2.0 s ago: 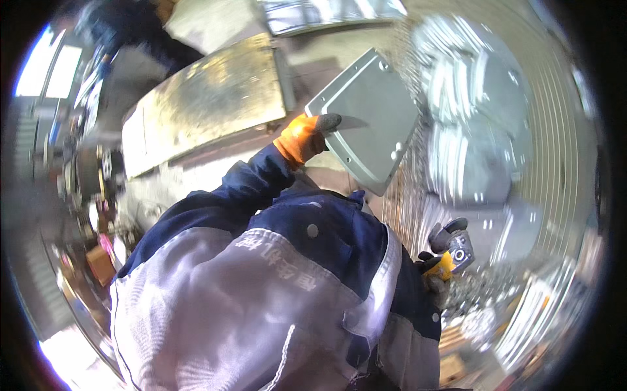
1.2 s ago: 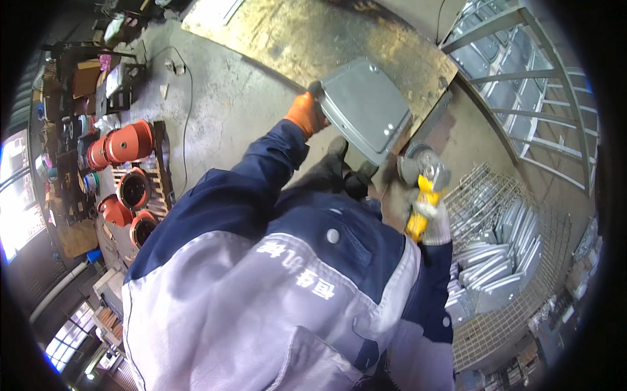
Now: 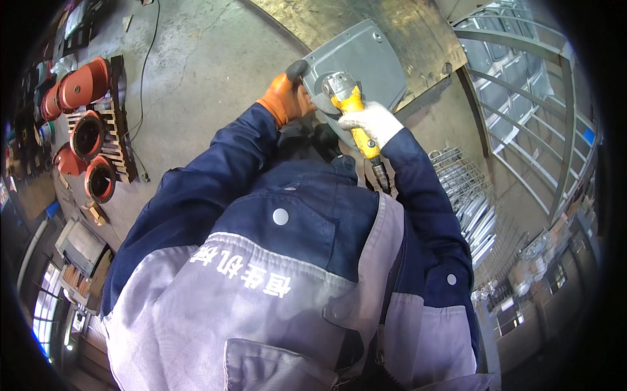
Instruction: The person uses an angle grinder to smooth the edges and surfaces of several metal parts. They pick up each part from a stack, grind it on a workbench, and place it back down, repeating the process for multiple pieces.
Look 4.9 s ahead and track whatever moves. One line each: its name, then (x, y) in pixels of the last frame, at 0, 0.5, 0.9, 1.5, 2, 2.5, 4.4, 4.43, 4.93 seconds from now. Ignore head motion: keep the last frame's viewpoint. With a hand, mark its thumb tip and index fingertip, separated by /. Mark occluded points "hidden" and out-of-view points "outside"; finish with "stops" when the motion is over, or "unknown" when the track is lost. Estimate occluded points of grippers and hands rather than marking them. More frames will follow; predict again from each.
grey metal cover plate: (361, 70) (351, 76) (342, 75) (327, 67) (337, 66) (338, 63) stops
yellow angle grinder: (353, 110) (369, 142) (391, 161) (374, 75) (351, 55) (379, 58) (404, 65) (405, 66) (421, 75)
left hand: (304, 63)/(319, 74) (294, 47)/(311, 56) (283, 36)/(293, 46) (275, 23)/(285, 38) (289, 27)/(293, 34) (293, 30)/(295, 35) (287, 18)/(290, 28) (287, 19)/(289, 29) (280, 12)/(281, 29)
right hand: (340, 122)/(344, 121) (360, 157)/(361, 156) (382, 168)/(381, 167) (364, 87)/(360, 88) (341, 67)/(342, 69) (370, 67)/(370, 70) (395, 69)/(391, 71) (397, 69)/(393, 71) (416, 73)/(410, 73)

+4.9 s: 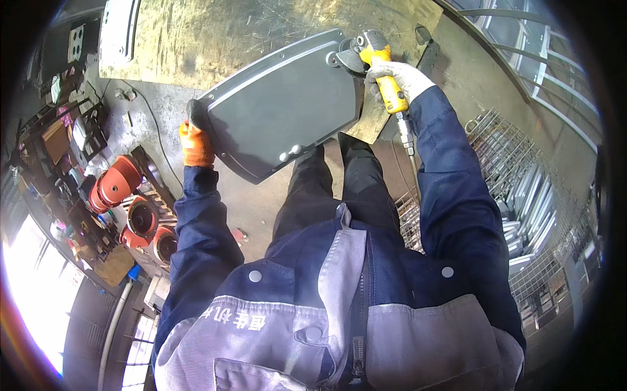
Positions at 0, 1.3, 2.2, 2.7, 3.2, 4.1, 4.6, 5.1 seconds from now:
grey metal cover plate: (281, 104) (275, 111) (279, 105) (285, 110) (289, 108) (277, 112) (270, 95) (274, 96)
yellow angle grinder: (380, 68) (384, 138) (379, 150) (358, 191) (317, 197) (385, 179) (290, 199) (256, 194)
left hand: (190, 107)/(207, 113) (187, 100)/(201, 107) (191, 89)/(204, 92) (197, 92)/(207, 103) (204, 92)/(209, 95) (211, 124)/(231, 119) (198, 96)/(209, 97) (197, 95)/(211, 97)
right hand: (370, 73)/(367, 73) (381, 137)/(374, 141) (369, 164)/(371, 160) (354, 213)/(354, 201) (315, 222)/(319, 202) (371, 199)/(368, 184) (292, 224)/(293, 202) (258, 217)/(266, 197)

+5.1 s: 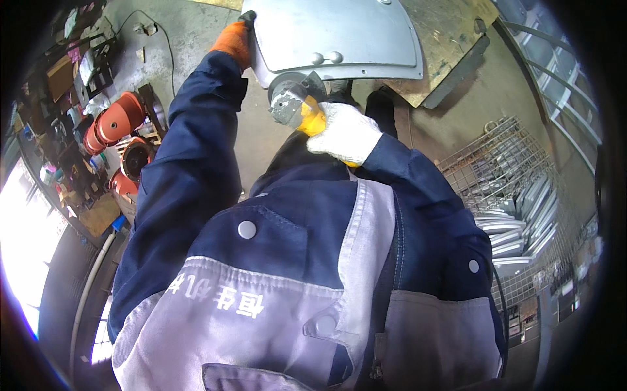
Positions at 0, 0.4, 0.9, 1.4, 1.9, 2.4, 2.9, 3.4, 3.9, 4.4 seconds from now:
grey metal cover plate: (333, 34) (330, 35) (325, 41) (328, 39) (319, 37) (342, 26) (333, 26) (336, 28) (338, 26) (328, 30)
yellow angle grinder: (311, 116) (351, 113) (409, 113) (443, 121) (461, 108) (456, 65) outside outside (454, 32) (459, 56)
left hand: (251, 13)/(264, 21) (252, 14)/(263, 23) (243, 15)/(256, 22) (246, 28)/(258, 32) (247, 29)/(253, 45) (269, 19)/(273, 22) (273, 27)/(279, 20) (274, 24)/(274, 25) (261, 21)/(267, 28) (249, 17)/(260, 35)
right hand: (310, 142)/(318, 124) (343, 136)/(346, 122) (398, 128)/(398, 119) (430, 131)/(430, 123) (452, 118)/(448, 110) (453, 78)/(444, 68) outside (409, 7)/(408, 10) (448, 34)/(444, 37) (456, 57)/(448, 58)

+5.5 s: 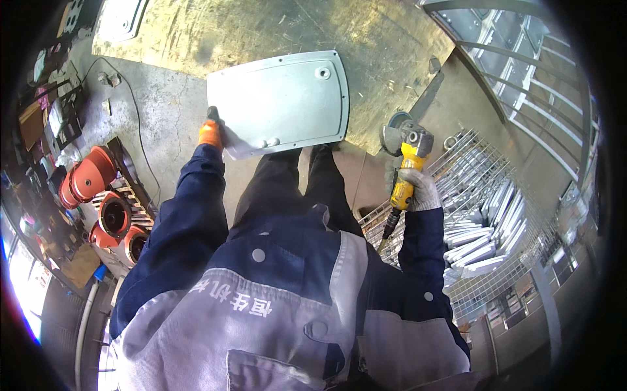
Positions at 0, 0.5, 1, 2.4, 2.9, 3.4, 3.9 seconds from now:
grey metal cover plate: (279, 103) (283, 108) (283, 108) (283, 101) (277, 100) (289, 85) (344, 96)
yellow angle grinder: (409, 164) (375, 105) (362, 92) (371, 99) (374, 141) (386, 166) (387, 173)
left hand: (211, 109)/(222, 122) (216, 121)/(230, 123) (215, 121)/(229, 123) (216, 124)/(228, 124) (212, 122)/(226, 123) (263, 126)/(253, 125) (333, 155)/(346, 159)
right hand: (404, 172)/(398, 161) (366, 113)/(366, 110) (356, 102)/(354, 97) (365, 107)/(364, 104) (367, 147)/(366, 147) (380, 176)/(378, 174) (377, 185)/(379, 179)

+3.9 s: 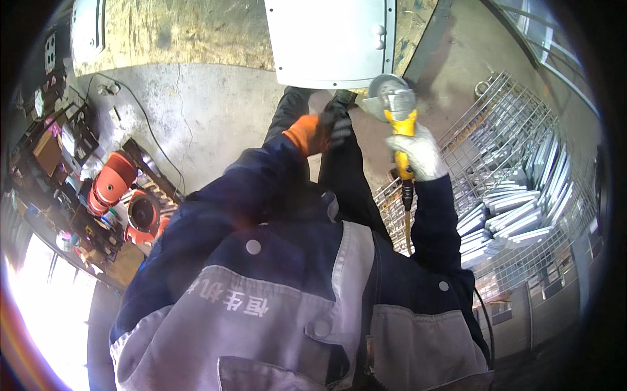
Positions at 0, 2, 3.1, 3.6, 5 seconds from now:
grey metal cover plate: (330, 37) (359, 44) (376, 25) (364, 25) (235, 21)
yellow angle grinder: (401, 122) (439, 183) (418, 154) (470, 135) (412, 139)
left hand: (332, 110)/(350, 112) (321, 94)/(315, 61) (325, 87)/(333, 33) (308, 90)/(312, 30) (147, 9)/(139, 5)
right hand: (389, 140)/(392, 132) (423, 200)/(423, 186) (399, 181)/(403, 162) (458, 144)/(456, 135) (399, 157)/(398, 147)

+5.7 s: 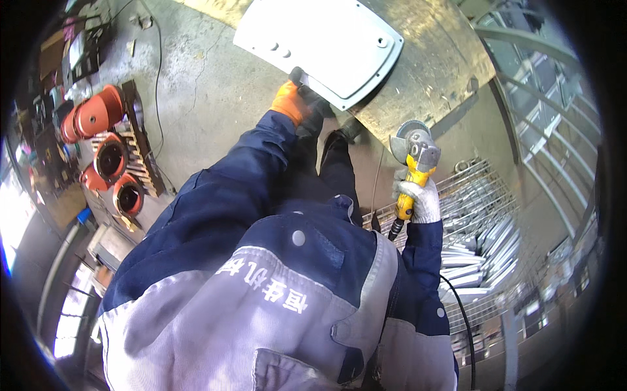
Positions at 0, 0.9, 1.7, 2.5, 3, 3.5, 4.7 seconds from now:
grey metal cover plate: (318, 44) (298, 46) (292, 45) (279, 52) (289, 39) (293, 41) (273, 38)
yellow angle grinder: (414, 171) (366, 143) (291, 116) (377, 92) (330, 124) (295, 134) (416, 168)
left hand: (297, 71)/(309, 75) (233, 50)/(252, 56) (233, 43)/(248, 55) (221, 44)/(236, 50) (224, 43)/(242, 51) (235, 39)/(246, 49) (248, 50)/(259, 56)
right hand: (402, 184)/(402, 174) (357, 174)/(363, 144) (282, 143)/(295, 131) (367, 108)/(370, 102) (318, 154)/(325, 141) (285, 164)/(292, 147) (406, 177)/(404, 174)

